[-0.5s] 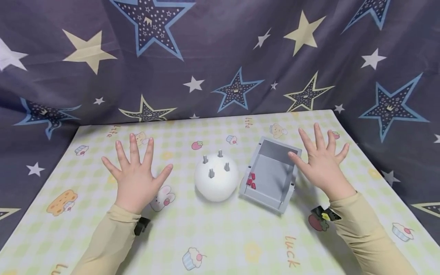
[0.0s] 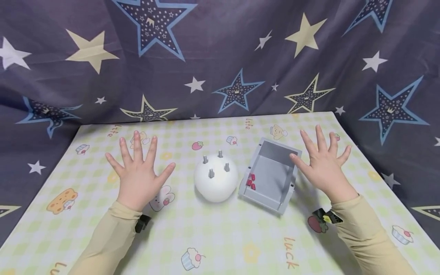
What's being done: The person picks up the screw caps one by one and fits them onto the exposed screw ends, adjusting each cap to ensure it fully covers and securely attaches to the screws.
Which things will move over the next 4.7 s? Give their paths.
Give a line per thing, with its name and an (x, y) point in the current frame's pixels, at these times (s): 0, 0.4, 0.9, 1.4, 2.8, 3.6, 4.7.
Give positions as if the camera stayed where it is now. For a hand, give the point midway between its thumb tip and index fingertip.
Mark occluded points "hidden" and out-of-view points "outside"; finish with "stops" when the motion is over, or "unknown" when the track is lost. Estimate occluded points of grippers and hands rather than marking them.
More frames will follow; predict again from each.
left hand: (160, 150) (157, 150) (175, 158) (192, 164) (197, 164) stops

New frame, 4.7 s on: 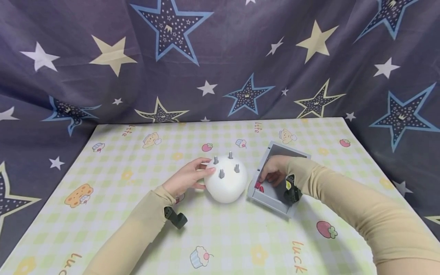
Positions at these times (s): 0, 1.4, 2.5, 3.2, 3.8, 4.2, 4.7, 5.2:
red screw cap: (261, 180) hidden (271, 153) (269, 149) (270, 144) (271, 144) (259, 140) (249, 136)
right hand: (255, 180) (260, 176) (262, 151) (265, 147) (264, 142) (264, 141) (255, 137) (244, 133)

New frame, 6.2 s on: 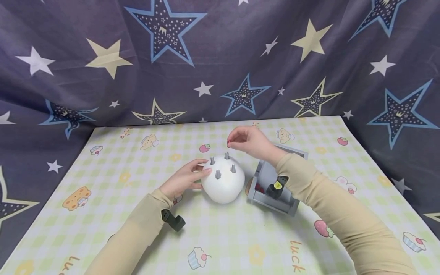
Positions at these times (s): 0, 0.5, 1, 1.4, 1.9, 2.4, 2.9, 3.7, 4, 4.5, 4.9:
red screw cap: (228, 143) (227, 146) (227, 148) (227, 149) (227, 150) stops
right hand: (223, 144) (222, 148) (222, 149) (221, 150) (222, 151) (222, 151) (222, 152) (222, 154) stops

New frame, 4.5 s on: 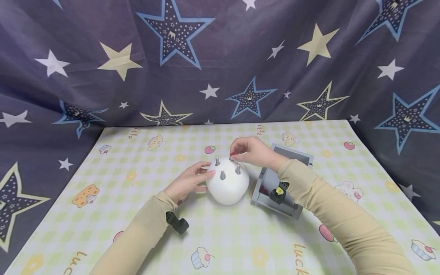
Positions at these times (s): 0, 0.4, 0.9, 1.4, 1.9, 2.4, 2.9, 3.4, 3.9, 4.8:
right hand: (226, 157) (226, 157) (229, 153) (234, 149) (242, 147) (253, 156) (263, 165) (265, 176) (262, 177) (260, 187)

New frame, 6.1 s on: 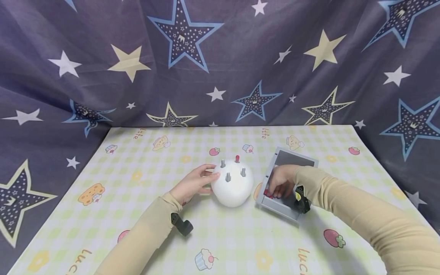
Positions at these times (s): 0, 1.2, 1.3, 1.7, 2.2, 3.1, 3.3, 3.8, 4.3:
red screw cap: (270, 196) (270, 195) (270, 195) (272, 193) (275, 186) (278, 159) (276, 157) (267, 150) (263, 147)
right hand: (264, 194) (264, 196) (265, 196) (265, 193) (267, 184) (272, 159) (270, 156) (262, 150) (257, 148)

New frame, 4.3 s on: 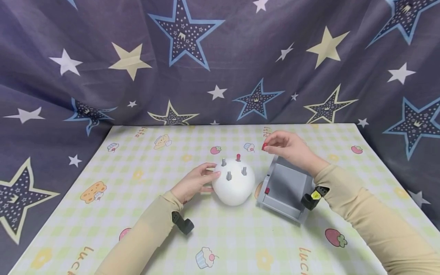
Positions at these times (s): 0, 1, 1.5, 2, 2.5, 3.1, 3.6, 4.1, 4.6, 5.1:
red screw cap: (264, 146) (250, 156) (247, 163) (246, 163) (245, 165) stops
right hand: (258, 147) (245, 157) (242, 163) (240, 165) (240, 167) stops

